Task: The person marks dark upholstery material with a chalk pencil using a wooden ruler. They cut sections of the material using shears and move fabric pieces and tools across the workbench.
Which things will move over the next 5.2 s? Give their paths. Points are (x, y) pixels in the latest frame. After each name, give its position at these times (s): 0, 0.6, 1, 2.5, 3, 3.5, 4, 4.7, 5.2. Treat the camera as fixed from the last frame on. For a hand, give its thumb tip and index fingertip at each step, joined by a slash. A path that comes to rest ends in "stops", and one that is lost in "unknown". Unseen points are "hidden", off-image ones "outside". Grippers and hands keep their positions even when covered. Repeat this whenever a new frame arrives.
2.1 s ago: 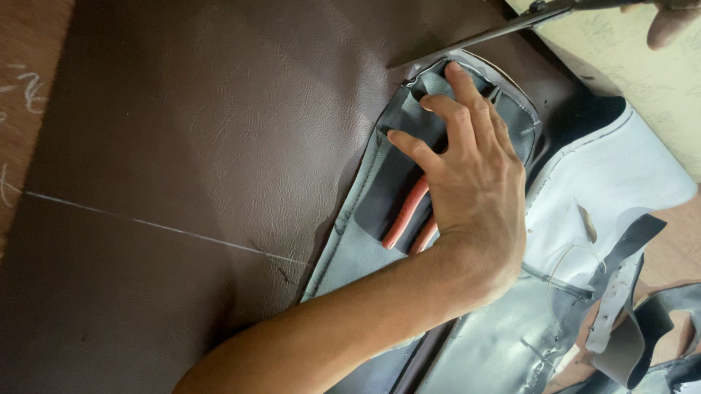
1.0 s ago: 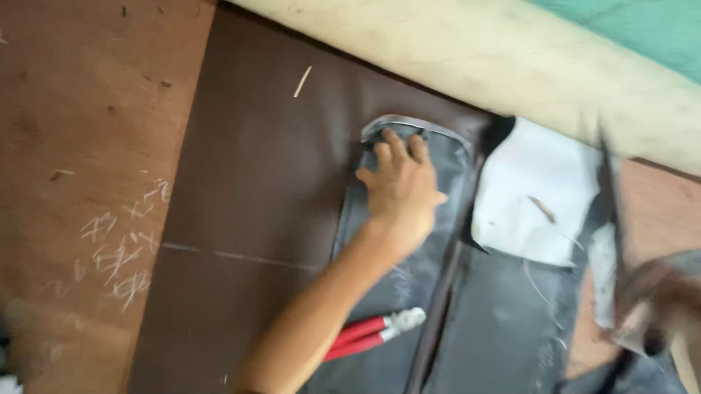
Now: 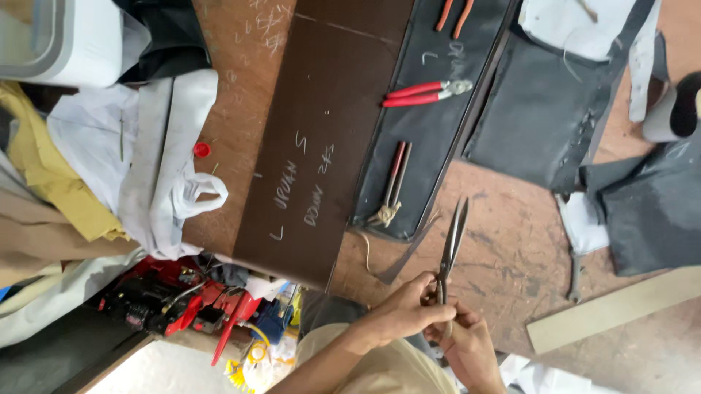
large metal shears: (446, 268) (432, 323) (454, 322) (469, 284) (452, 298) stops
long wide wooden ruler: (619, 308) (619, 308) (619, 308) (619, 308) (622, 326) (620, 363) outside (523, 168) (278, 108)
left hand: (454, 312)/(452, 286) (362, 257)/(349, 237) (370, 254)/(355, 234) (327, 247)/(315, 252) (331, 233)/(319, 237) (337, 224)/(327, 229) (354, 236)/(344, 238) (524, 234)/(515, 217) (263, 171)/(266, 150)
right hand: (440, 315)/(433, 304) (431, 358)/(429, 356) (445, 352)/(443, 345) (457, 310)/(462, 304) (530, 348)/(558, 382) (550, 373)/(544, 385) (530, 380)/(526, 388) (424, 294)/(414, 287) (462, 280)/(468, 277)

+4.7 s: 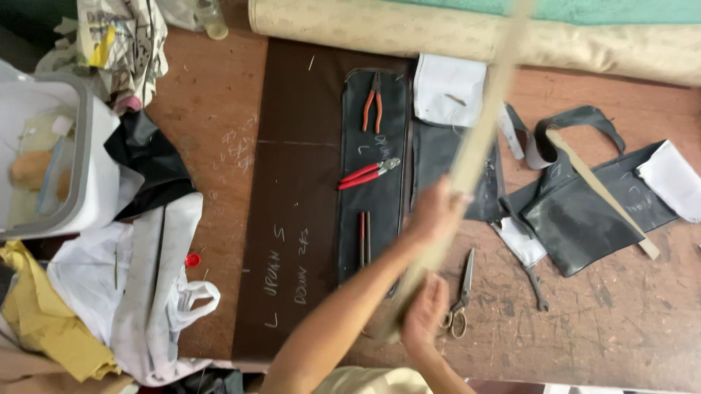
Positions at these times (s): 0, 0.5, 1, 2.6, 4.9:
long wide wooden ruler: (466, 170) (285, 157) (309, 172) (321, 164) (321, 173)
white chalk pencil: (685, 204) (685, 204) (685, 204) (613, 150) hidden
left hand: (468, 195)/(461, 190) (274, 223)/(272, 209) (283, 242)/(275, 241) (320, 206)/(296, 191) (314, 266)/(297, 254)
right hand: (428, 280)/(419, 280) (456, 266)/(460, 262) (550, 294)/(554, 291) (584, 159)/(588, 159) unknown

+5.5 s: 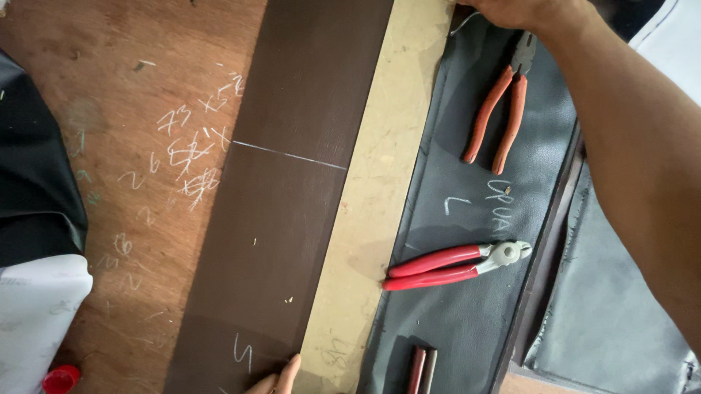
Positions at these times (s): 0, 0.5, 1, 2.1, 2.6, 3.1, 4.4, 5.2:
long wide wooden ruler: (372, 213) (379, 196) (373, 200) (379, 177) (385, 198) (380, 197) (353, 256) (353, 256)
white chalk pencil: hidden outside outside outside (499, 3) (521, 74) (529, 105) (404, 230)
long dark grey upholstery panel: (471, 235) (471, 235) (471, 235) (483, 225) (476, 227) stops
left hand: (314, 362)/(291, 338) (317, 331)/(286, 305) (469, 138)/(443, 101) (490, 137)/(514, 108) (443, 143)/(429, 81) (415, 189)/(409, 134) (405, 326)/(378, 303) (422, 271)/(414, 250)

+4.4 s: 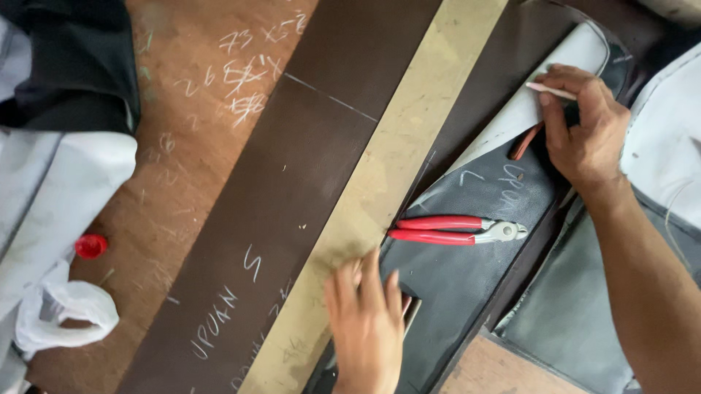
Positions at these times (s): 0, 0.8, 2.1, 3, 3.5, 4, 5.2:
long wide wooden ruler: (367, 197) (367, 197) (383, 175) (371, 184) (373, 186) (378, 180) (388, 170)
white chalk pencil: (550, 91) (416, 178) (452, 201) (448, 204) (443, 176) (450, 154) (519, 7)
long dark grey upholstery panel: (476, 208) (476, 203) (458, 218) (458, 219) (461, 217) (466, 215) (454, 222)
left hand: (396, 276)/(376, 249) (423, 226)/(419, 206) (399, 209)/(362, 165) (398, 213)/(353, 166) (400, 210)/(376, 154) (399, 197)/(383, 158) (391, 153)/(424, 103)
right hand: (547, 89)/(555, 85) (428, 186)/(424, 173) (452, 212)/(453, 195) (450, 213)/(450, 195) (448, 187)/(446, 168) (448, 158)/(449, 147) (520, 0)/(520, 2)

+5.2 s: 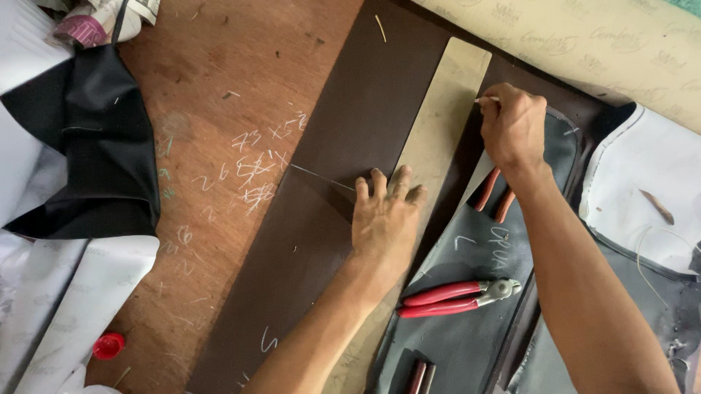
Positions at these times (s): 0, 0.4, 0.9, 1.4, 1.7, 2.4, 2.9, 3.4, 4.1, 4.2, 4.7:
long wide wooden ruler: (396, 241) (396, 243) (392, 241) (397, 238) (395, 238) (372, 283) (349, 349) (349, 349) outside stops
white chalk pencil: (485, 100) (479, 106) (476, 120) (486, 96) (485, 97) (528, 336) outside outside outside outside outside
left hand: (399, 230)/(421, 183) (400, 228)/(420, 182) (399, 229)/(421, 184) (396, 233)/(420, 183) (397, 231)/(421, 183) (397, 232)/(415, 196) outside outside outside outside outside
right hand: (485, 95)/(485, 96) (485, 105)/(478, 102) (482, 118)/(475, 116) (488, 93)/(485, 92) (490, 94)/(484, 93) (529, 343)/(522, 329) outside outside outside outside outside

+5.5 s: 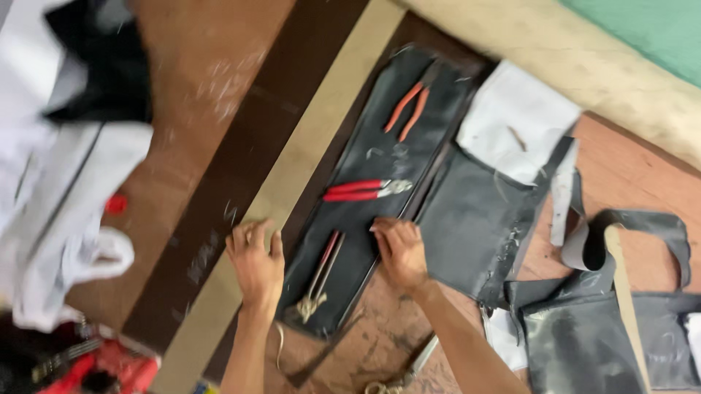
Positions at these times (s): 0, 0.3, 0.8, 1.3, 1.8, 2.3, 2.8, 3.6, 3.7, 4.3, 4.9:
long wide wooden ruler: (274, 202) (281, 186) (272, 164) stops
white chalk pencil: (376, 229) (389, 221) (372, 154) (324, 129) (312, 138) (312, 138) (312, 138) (316, 143) (315, 143) (323, 123) (448, 297)
red-handled pliers with silver head: (366, 190) (366, 190) (366, 190) (366, 190) (366, 190) (366, 190) (366, 190) (366, 190) (366, 190) (366, 190) (376, 235)
long dark grey upholstery panel: (370, 192) (370, 192) (372, 175) (374, 163) (376, 158) (374, 155) (370, 151) (360, 149) (359, 148) (356, 147) (363, 166)
left hand: (279, 233)/(272, 221) (307, 197)/(302, 187) (328, 166)/(315, 159) (322, 157)/(314, 151) (320, 155)/(314, 150) (320, 156)/(316, 149) (321, 154)/(316, 148) (319, 156)/(315, 149) (319, 156)/(315, 149) (319, 154)/(313, 148) (373, 248)/(362, 230)
right hand: (379, 234)/(377, 228) (391, 226)/(389, 216) (372, 157)/(371, 148) (326, 133)/(318, 124) (314, 139)/(309, 131) (315, 140)/(310, 132) (317, 139)/(309, 131) (331, 142)/(312, 137) (329, 141)/(311, 137) (335, 123)/(327, 117) (452, 304)/(447, 294)

